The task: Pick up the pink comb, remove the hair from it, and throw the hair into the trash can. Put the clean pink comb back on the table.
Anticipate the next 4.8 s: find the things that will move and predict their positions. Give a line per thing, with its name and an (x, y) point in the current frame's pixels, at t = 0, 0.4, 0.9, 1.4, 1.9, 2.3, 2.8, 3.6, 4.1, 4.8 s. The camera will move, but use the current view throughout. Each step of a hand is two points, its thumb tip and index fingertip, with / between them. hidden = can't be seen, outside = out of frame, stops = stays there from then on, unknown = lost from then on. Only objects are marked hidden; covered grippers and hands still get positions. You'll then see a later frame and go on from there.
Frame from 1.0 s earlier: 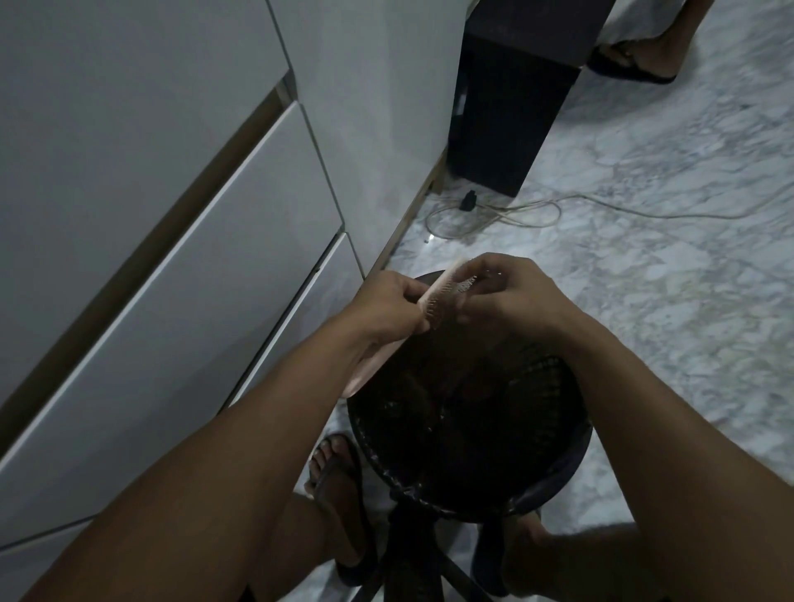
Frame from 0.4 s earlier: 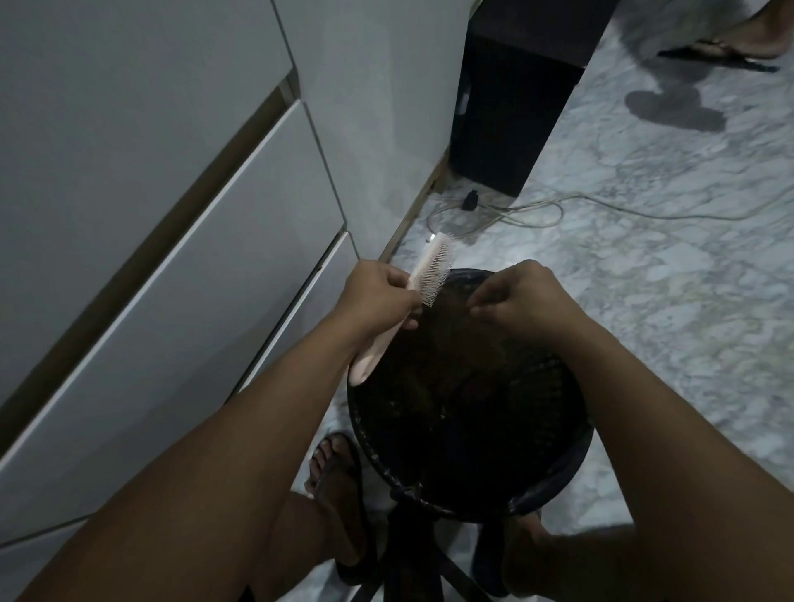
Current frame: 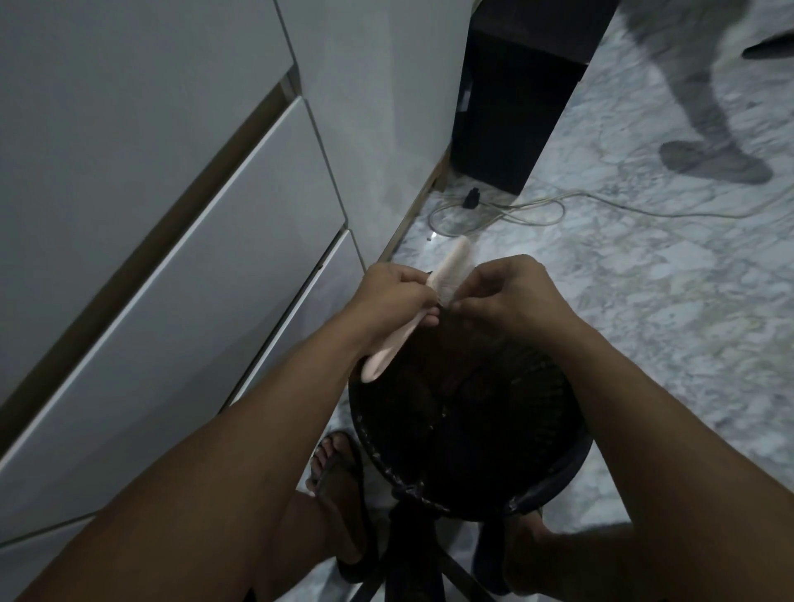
pink comb: (418, 308) (408, 292) (427, 307) (424, 315) (429, 332) (441, 328) (386, 128) hidden hidden hidden
left hand: (427, 307)/(439, 298) (420, 287)/(426, 275) (442, 298)/(446, 289) (443, 312)/(443, 294) (434, 337)/(445, 317) (453, 345)/(451, 312) (344, 313)/(338, 295) unknown
right hand: (451, 308)/(459, 301) (482, 358)/(481, 359) (459, 268)/(465, 305) (484, 286)/(489, 285) (471, 291)/(474, 288) (485, 260)/(478, 252) outside unknown

